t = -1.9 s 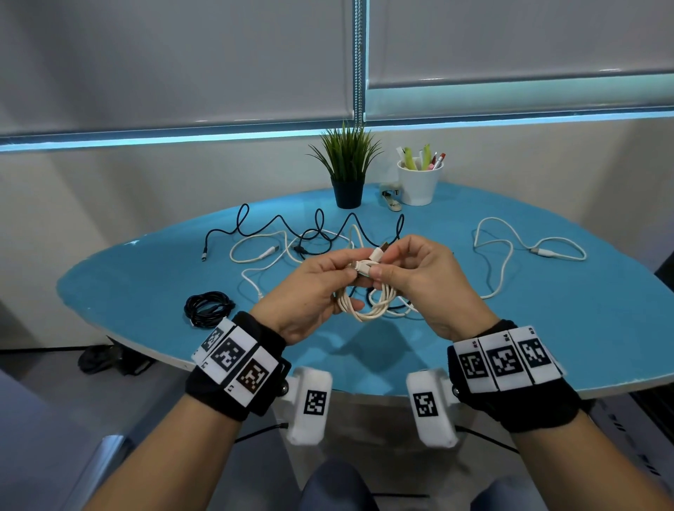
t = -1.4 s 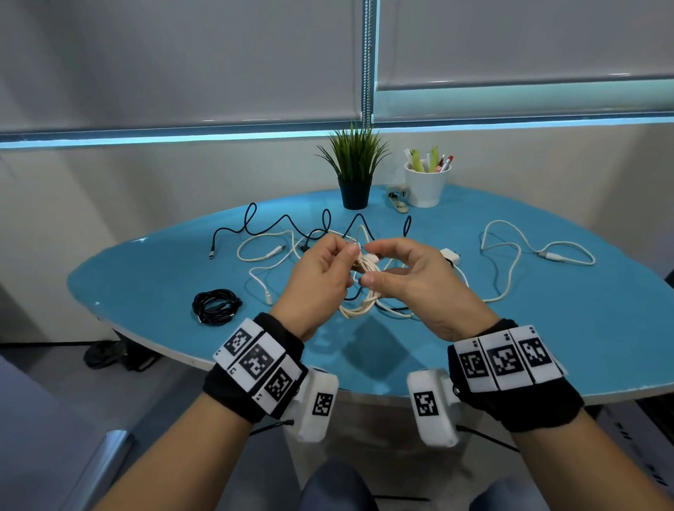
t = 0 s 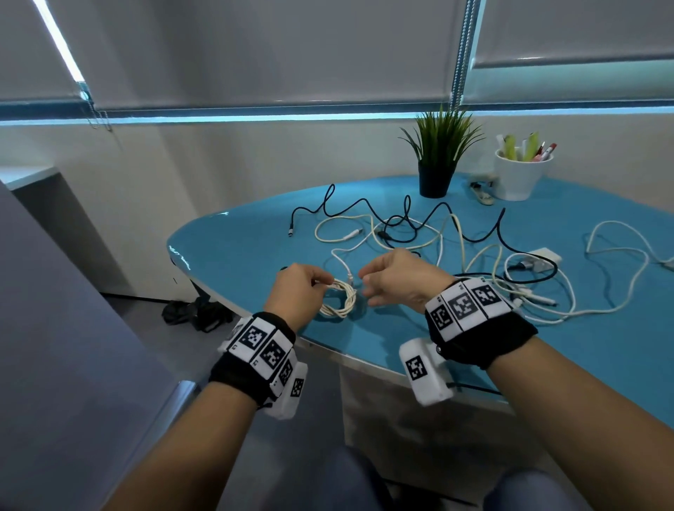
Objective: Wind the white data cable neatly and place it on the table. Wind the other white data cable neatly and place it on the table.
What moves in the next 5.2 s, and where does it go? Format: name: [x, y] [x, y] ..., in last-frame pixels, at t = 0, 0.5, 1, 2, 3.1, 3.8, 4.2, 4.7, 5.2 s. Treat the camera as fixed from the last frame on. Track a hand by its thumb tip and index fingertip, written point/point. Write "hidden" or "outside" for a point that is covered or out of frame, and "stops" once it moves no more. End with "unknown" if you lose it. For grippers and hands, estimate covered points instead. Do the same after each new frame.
white data cable: [353, 249] [340, 257] [380, 235] [477, 227] [493, 205] [478, 210] [489, 190] [533, 188] [508, 199]
left hand: [320, 282]/[332, 279] [322, 294]/[325, 289] [328, 251]/[330, 250] [430, 269]/[432, 273] [452, 245]/[466, 238] [461, 196]/[463, 197] [450, 189]/[459, 181] [446, 258]/[458, 261] [489, 198]/[495, 211]
right hand: [364, 281]/[359, 280] [344, 265]/[341, 267] [387, 232]/[385, 235] [569, 133]/[554, 141] [547, 166]/[532, 180] [500, 202]/[487, 211] [513, 180]/[505, 216] [598, 139]/[574, 147] [521, 169]/[502, 174]

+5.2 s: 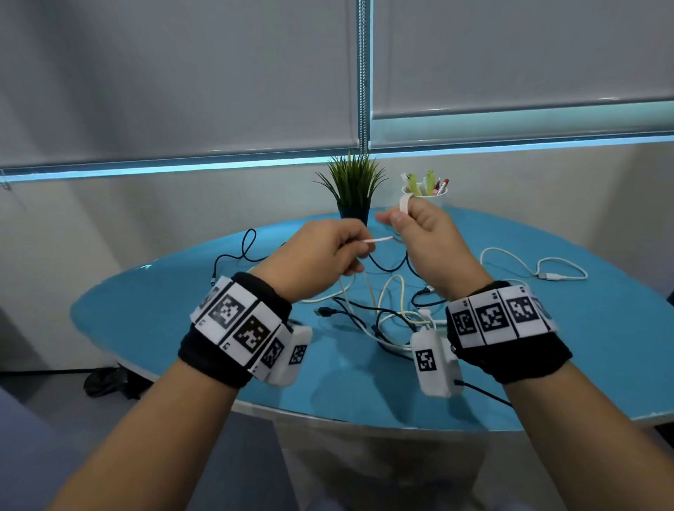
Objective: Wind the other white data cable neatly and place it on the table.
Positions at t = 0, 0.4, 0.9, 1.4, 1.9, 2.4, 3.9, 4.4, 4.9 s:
white data cable: [383, 239] [370, 218] [415, 205] [381, 248] [379, 221] [403, 226] [311, 286] [331, 238] [334, 243]
left hand: [365, 240]/[372, 252] [353, 215]/[362, 211] [354, 288]/[361, 300] [364, 252]/[368, 263] [345, 225]/[354, 216] [380, 279]/[389, 288] [295, 273]/[300, 289] [289, 291]/[300, 294] [305, 308]/[308, 309]
right hand: [392, 213]/[379, 217] [379, 218]/[380, 249] [441, 165]/[430, 181] [389, 219]/[387, 231] [391, 205]/[391, 233] [408, 185]/[396, 188] [323, 271]/[312, 276] [350, 232]/[340, 239] [351, 236]/[343, 242]

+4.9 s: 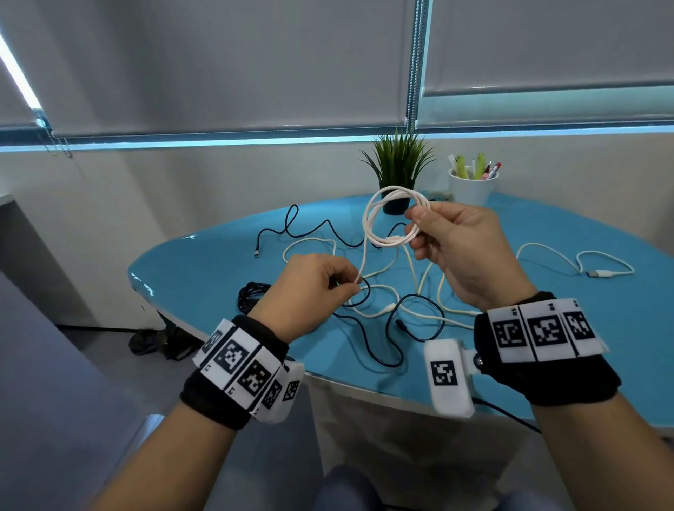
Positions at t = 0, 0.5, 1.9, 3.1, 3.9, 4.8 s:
white data cable: [394, 217] [365, 245] [381, 222] [360, 233] [351, 262] [348, 261]
left hand: [359, 281]/[361, 283] [325, 230]/[324, 232] [367, 293]/[362, 287] [350, 254]/[361, 255] [332, 230]/[342, 256] [339, 235]/[344, 258]
right hand: [412, 211]/[404, 217] [385, 241]/[375, 249] [397, 216]/[391, 222] [378, 229]/[370, 234] [364, 253]/[354, 243] [353, 258]/[354, 254]

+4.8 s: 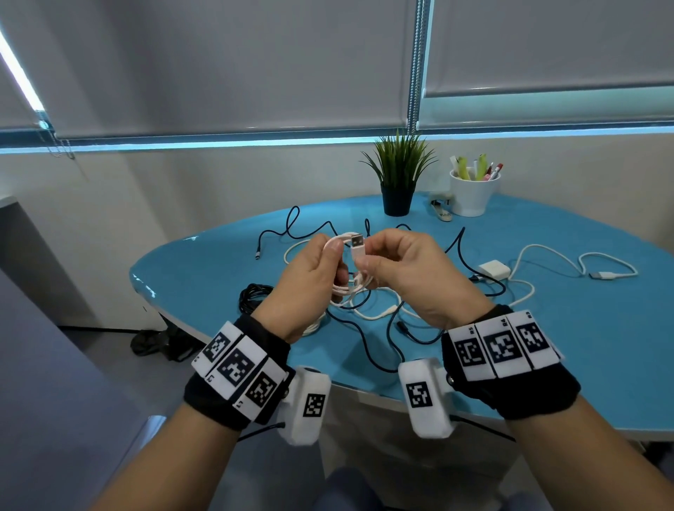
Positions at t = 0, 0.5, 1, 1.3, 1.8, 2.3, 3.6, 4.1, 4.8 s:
white data cable: [350, 263] [361, 264] [348, 261] [356, 263] [351, 265] [354, 263] [357, 265] [337, 270] [315, 311]
black data cable: [386, 335] [386, 335] [386, 335] [386, 335] [386, 335] [386, 335] [386, 335] [386, 335] [376, 346]
left hand: [340, 238]/[345, 260] [351, 244]/[347, 269] [338, 232]/[337, 248] [341, 234]/[359, 251] [338, 238]/[356, 244] [343, 239]/[359, 239] [346, 248]/[344, 244] [326, 240]/[321, 252] [305, 284]/[300, 295]
right hand: [354, 260]/[356, 256] [381, 237]/[387, 234] [354, 258]/[357, 247] [366, 254]/[360, 243] [365, 258]/[359, 241] [366, 251]/[372, 225] [365, 244]/[362, 242] [349, 256]/[354, 248] [360, 330]/[358, 316]

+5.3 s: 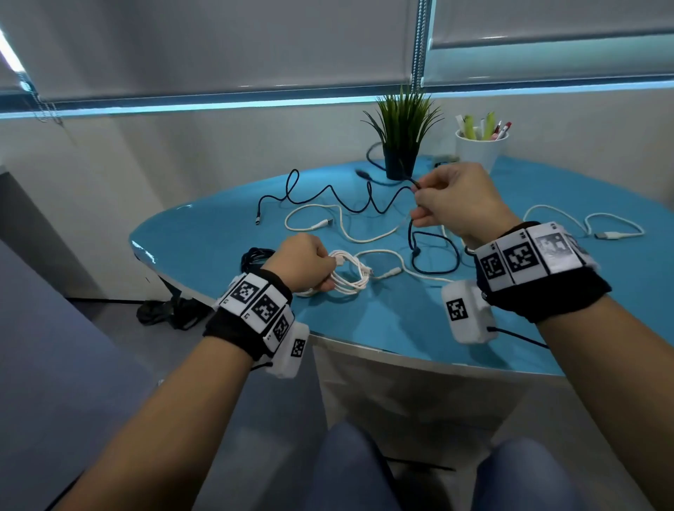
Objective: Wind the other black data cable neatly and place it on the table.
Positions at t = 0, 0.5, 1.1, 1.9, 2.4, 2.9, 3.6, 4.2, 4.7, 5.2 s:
white data cable: [348, 272] [358, 287] [386, 276] stops
black data cable: [416, 227] [428, 210] [442, 195] [440, 207] [442, 210] [470, 196] [519, 182] [504, 201] [498, 184] [544, 194]
left hand: [339, 257]/[330, 266] [340, 282]/[324, 293] [379, 191]/[384, 185] [408, 200]/[411, 207] [417, 191]/[424, 191] [420, 179]/[433, 191] [478, 246]/[483, 257] [443, 176]/[432, 187] [478, 179]/[479, 183] [501, 232]/[516, 241]
right hand: [417, 192]/[414, 191] [431, 183]/[428, 187] [465, 184]/[460, 187] [440, 202]/[456, 180] [454, 197]/[462, 193] [480, 178]/[463, 170] [550, 140]/[551, 145] [544, 152]/[548, 182] [511, 184]/[504, 208] [587, 120]/[552, 128]

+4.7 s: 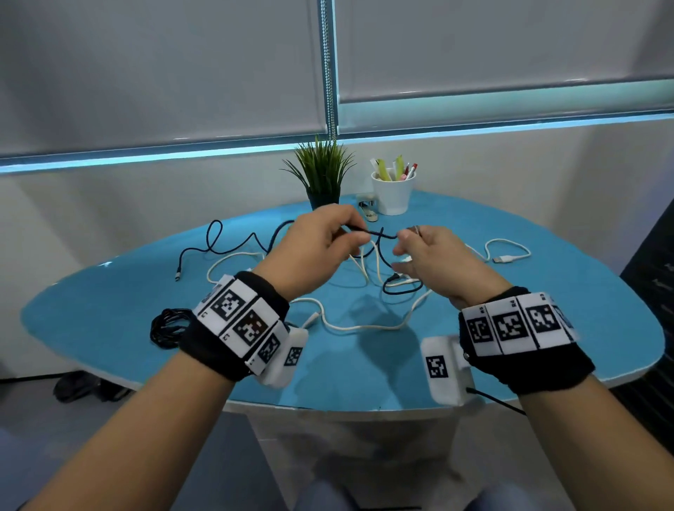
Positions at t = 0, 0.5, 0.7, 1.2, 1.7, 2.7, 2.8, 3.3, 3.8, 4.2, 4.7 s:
black data cable: [377, 235] [414, 243] [414, 225] [367, 265] [394, 235] [374, 234] [376, 238] [370, 247] [360, 258] [349, 271] [342, 274]
left hand: [363, 230]/[365, 233] [390, 276]/[404, 284] [375, 295]/[384, 306] [343, 228]/[338, 237] [377, 258]/[392, 261] [347, 236]/[345, 219] [349, 243]/[352, 223] [344, 239]/[353, 227] [356, 251]/[365, 243] [342, 234]/[340, 238] [317, 229]/[319, 231]
right hand: [398, 229]/[395, 252] [441, 176]/[416, 182] [438, 165]/[420, 170] [372, 259]/[378, 274] [400, 230]/[389, 237] [396, 198]/[400, 215] [397, 202]/[398, 218] [385, 213]/[388, 226] [370, 227]/[373, 237] [356, 240]/[356, 253] [340, 255]/[335, 261]

